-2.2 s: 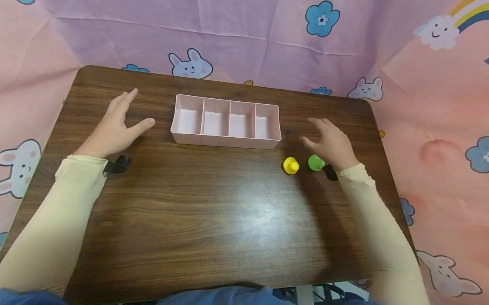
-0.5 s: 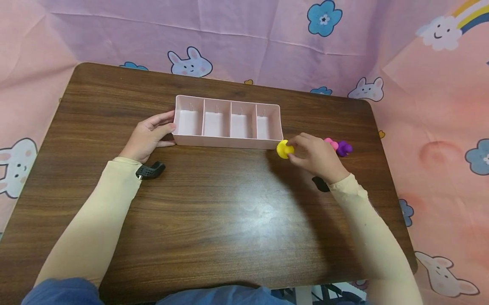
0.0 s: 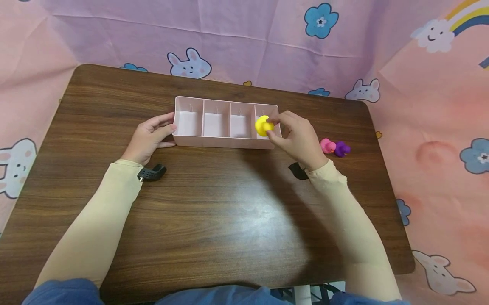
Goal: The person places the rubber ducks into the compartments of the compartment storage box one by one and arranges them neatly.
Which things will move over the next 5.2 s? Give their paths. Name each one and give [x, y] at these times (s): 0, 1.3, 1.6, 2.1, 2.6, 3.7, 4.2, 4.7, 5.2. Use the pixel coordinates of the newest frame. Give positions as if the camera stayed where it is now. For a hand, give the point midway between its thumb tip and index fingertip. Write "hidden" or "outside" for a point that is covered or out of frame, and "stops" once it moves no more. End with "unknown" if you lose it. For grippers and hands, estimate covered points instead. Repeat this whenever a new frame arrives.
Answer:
yellow rubber duck: [264, 126] [187, 115] stops
right hand: [260, 128] [178, 114] [179, 115] [179, 117] [178, 116] [319, 135] [324, 147] stops

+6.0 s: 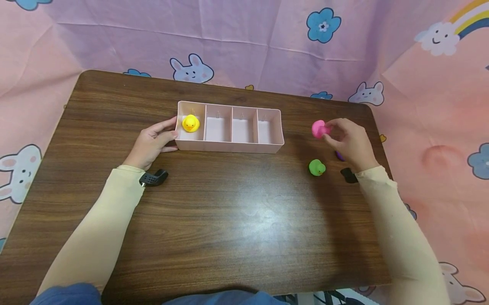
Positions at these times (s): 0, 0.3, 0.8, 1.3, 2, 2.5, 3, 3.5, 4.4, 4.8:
pink rubber duck: [320, 130] [308, 126] [273, 121] [233, 120] [217, 124] stops
right hand: [317, 131] [304, 127] [269, 122] [228, 120] [207, 121] [207, 122] [207, 123] [212, 120] [313, 162] [310, 167]

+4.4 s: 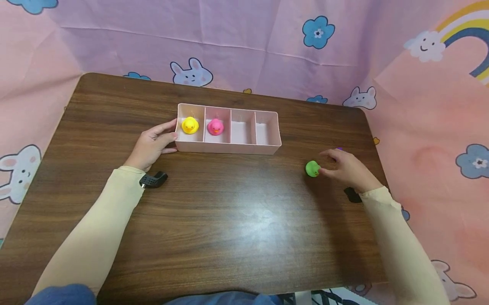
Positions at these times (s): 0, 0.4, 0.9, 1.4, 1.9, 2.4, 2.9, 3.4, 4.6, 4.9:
green rubber duck: [313, 169] [313, 169] [312, 169] [311, 169] [306, 146] [290, 132] [271, 120] [249, 122] [241, 129] [241, 132]
right hand: [310, 163] [307, 168] [307, 170] [306, 169] [301, 148] [286, 133] [267, 121] [244, 123] [234, 127] [233, 129]

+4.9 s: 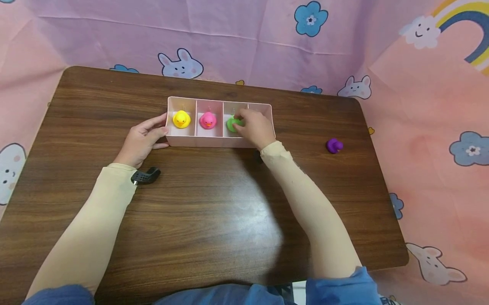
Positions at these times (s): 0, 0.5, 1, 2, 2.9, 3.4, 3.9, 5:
purple rubber duck: [335, 146] [335, 146] [334, 146] [334, 146] [333, 146] [333, 146] [331, 136] [289, 124]
right hand: [226, 122] [226, 120] [275, 109] [331, 140] [328, 146] [329, 145] [325, 137] [284, 126]

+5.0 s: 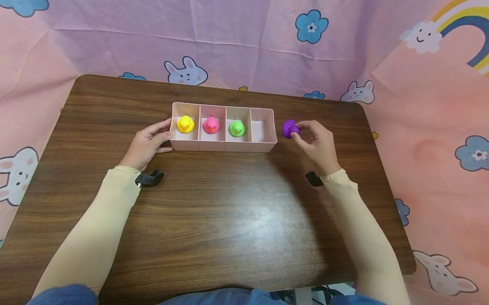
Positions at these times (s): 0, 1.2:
purple rubber duck: [290, 129] [262, 123]
right hand: [286, 131] [256, 124]

